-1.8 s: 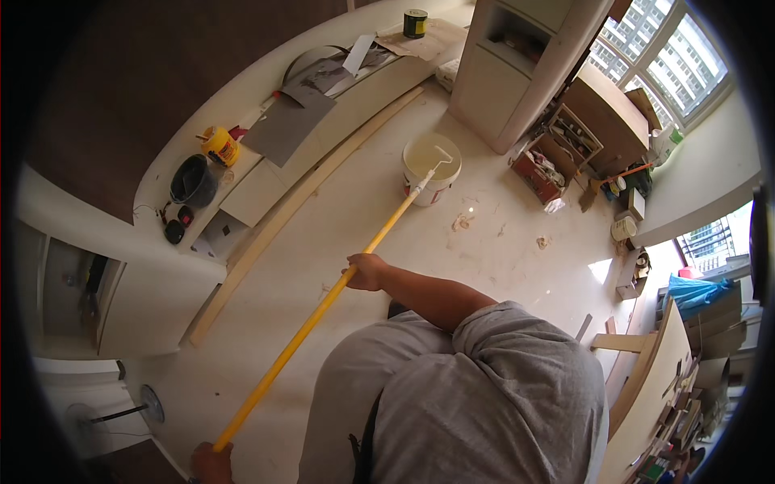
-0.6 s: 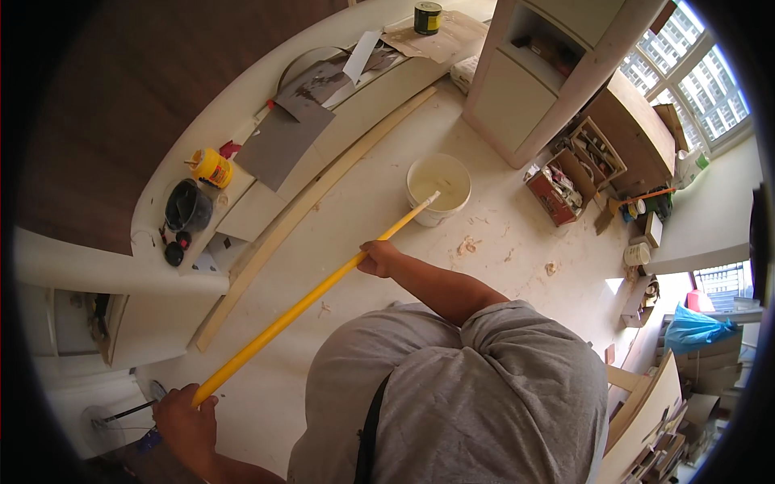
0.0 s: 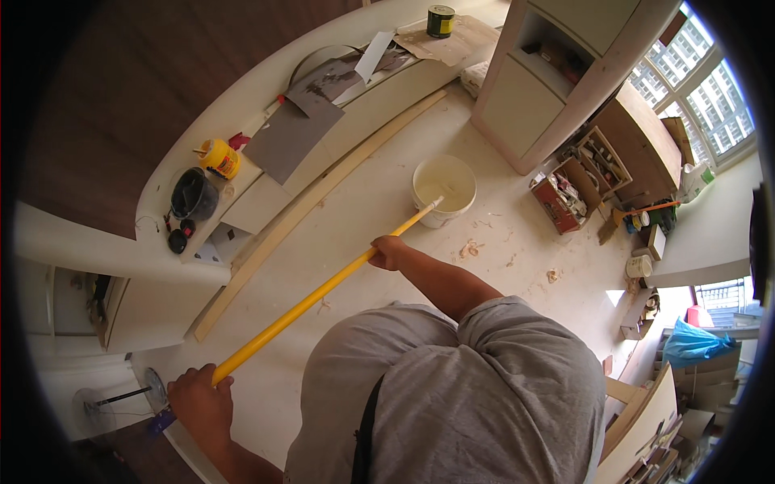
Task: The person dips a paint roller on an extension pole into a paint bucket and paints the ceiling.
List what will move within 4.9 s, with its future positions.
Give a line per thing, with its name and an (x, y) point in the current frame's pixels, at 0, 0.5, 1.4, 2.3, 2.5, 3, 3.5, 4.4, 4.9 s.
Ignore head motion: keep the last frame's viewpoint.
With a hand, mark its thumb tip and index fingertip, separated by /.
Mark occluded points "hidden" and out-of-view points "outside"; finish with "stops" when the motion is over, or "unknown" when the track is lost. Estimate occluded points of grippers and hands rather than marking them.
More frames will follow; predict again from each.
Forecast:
paint roller on yellow extension pole: (344, 272) (332, 289) (333, 314) (309, 387) (310, 404) (438, 377) hidden hidden hidden
left hand: (224, 382)/(210, 376) (201, 428)/(187, 422) (236, 432)/(224, 428) (247, 468)/(242, 467) (256, 481)/(252, 480) (328, 469)/(317, 464) outside unknown
right hand: (369, 238)/(369, 242) (348, 262)/(347, 265) (351, 274)/(354, 277) (323, 339)/(325, 339) (324, 355)/(323, 356) (399, 399)/(417, 378) unknown

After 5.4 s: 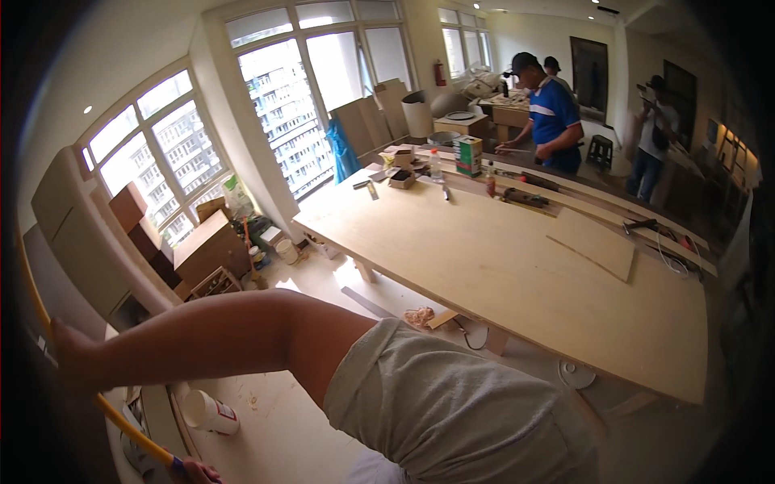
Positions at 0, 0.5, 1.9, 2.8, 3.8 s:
paint roller on yellow extension pole: (46, 322) hidden (184, 326) (130, 348) (96, 428)
left hand: (178, 454)/(176, 454) (267, 459)/(257, 464) (378, 446)/(354, 446) (337, 458)/(320, 453) outside
right hand: (68, 370)/(64, 356) (119, 397)/(122, 391) (249, 402)/(253, 395) (221, 439)/(223, 428) unknown

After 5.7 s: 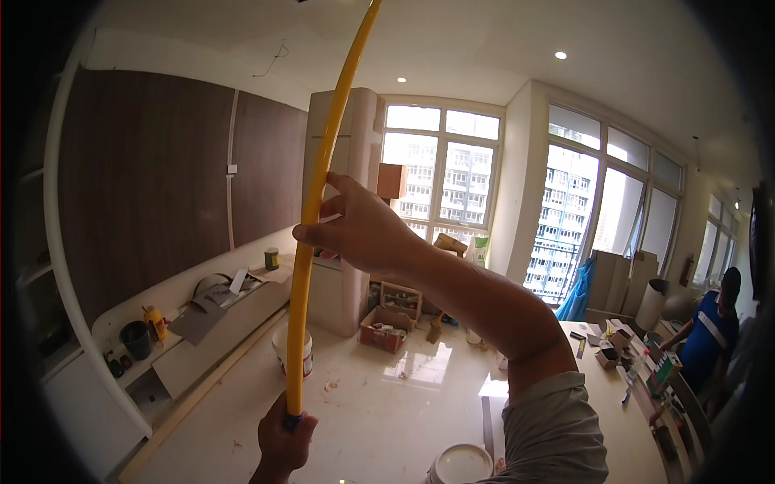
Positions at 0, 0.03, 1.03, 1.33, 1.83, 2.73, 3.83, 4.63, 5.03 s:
paint roller on yellow extension pole: (312, 208) (308, 211) (351, 170) (363, 169) (343, 197) (385, 170) (335, 207) (373, 175) (371, 191)
left hand: (315, 411)/(299, 385) (311, 417)/(296, 394) (341, 283)/(333, 267) (351, 283)/(343, 268) (333, 384)/(320, 360) (375, 288)/(365, 270) (326, 422)/(316, 412) (361, 300)/(351, 281) (355, 313)/(349, 300)
right hand: (305, 225)/(333, 177) (299, 233)/(329, 180) (343, 139)/(358, 136) (354, 143)/(368, 142) (335, 206)/(354, 180) (378, 138)/(382, 140) (318, 262)/(345, 204) (363, 147)/(371, 145) (363, 163)/(372, 159)

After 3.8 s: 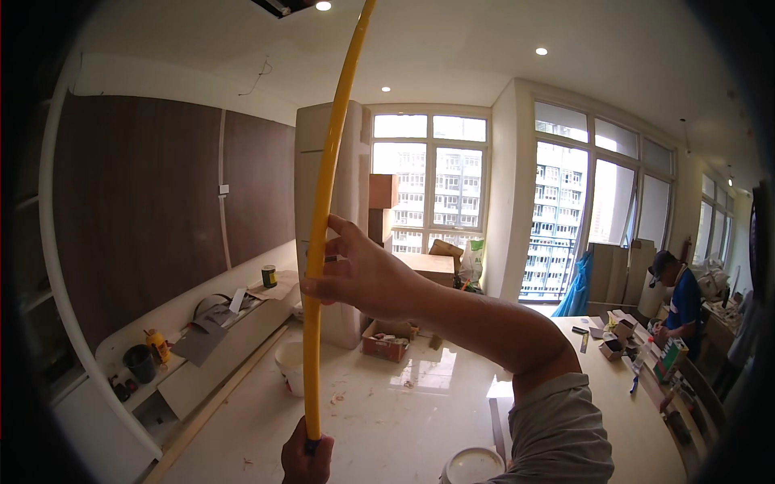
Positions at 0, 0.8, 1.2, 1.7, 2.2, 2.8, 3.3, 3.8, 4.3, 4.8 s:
paint roller on yellow extension pole: (320, 224) (357, 189) (358, 204) (318, 296) (279, 403) (240, 392) (241, 361) stops
left hand: (328, 435)/(318, 425) (354, 313)/(343, 295) (351, 325)/(344, 313) outside outside (183, 443)/(171, 445) (194, 361)/(187, 360) (216, 338)/(213, 338) (209, 341)/(205, 339) (199, 348)/(194, 346)
right hand: (304, 280)/(330, 221) (345, 161)/(354, 158) (348, 177)/(357, 171) (311, 260)/(315, 260) (281, 378)/(283, 383) (248, 381)/(249, 386) (249, 368)/(249, 375) (256, 364)/(257, 367) (252, 362)/(254, 366) (247, 364)/(248, 368)

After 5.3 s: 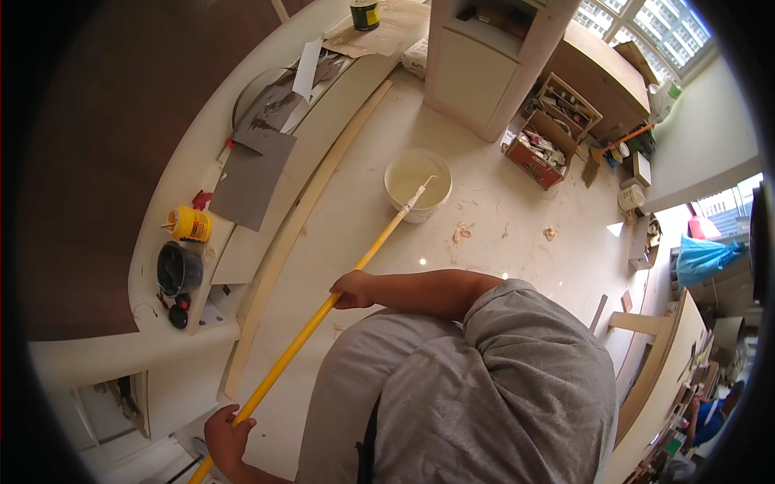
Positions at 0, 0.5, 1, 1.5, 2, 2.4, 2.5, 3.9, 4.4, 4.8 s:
paint roller on yellow extension pole: (323, 311) (335, 293) (444, 238) (637, 458) hidden hidden hidden hidden hidden hidden
left hand: (252, 417)/(236, 405) (253, 412)/(247, 404) (335, 362)/(334, 356) (570, 470)/(573, 460) unknown
right hand: (331, 282)/(333, 283) (308, 310)/(314, 309) (395, 312)/(429, 281) (471, 474)/(502, 458) outside outside outside outside unknown

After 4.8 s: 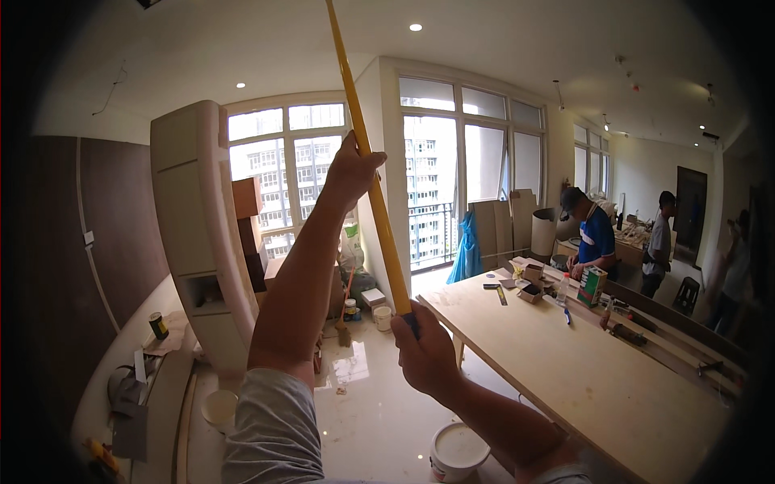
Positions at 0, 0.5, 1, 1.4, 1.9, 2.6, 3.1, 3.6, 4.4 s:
paint roller on yellow extension pole: (372, 181) (415, 211) (390, 177) (363, 178) (389, 195) (419, 203) (332, 155) (306, 184) (307, 200)
left hand: (383, 153)/(369, 136) (445, 246)/(411, 190) (415, 193)/(388, 157) (376, 151)/(366, 134) (417, 215)/(389, 168) (453, 236)/(410, 169) (354, 160)/(343, 142) (328, 197)/(315, 163) (333, 222)/(310, 170)
right hand: (395, 319)/(399, 307) (432, 444)/(438, 420) (417, 398)/(420, 376) (378, 311)/(382, 298) (411, 421)/(415, 399) (446, 471)/(447, 445) (360, 348)/(369, 332) (336, 390)/(348, 370) (348, 446)/(358, 419)

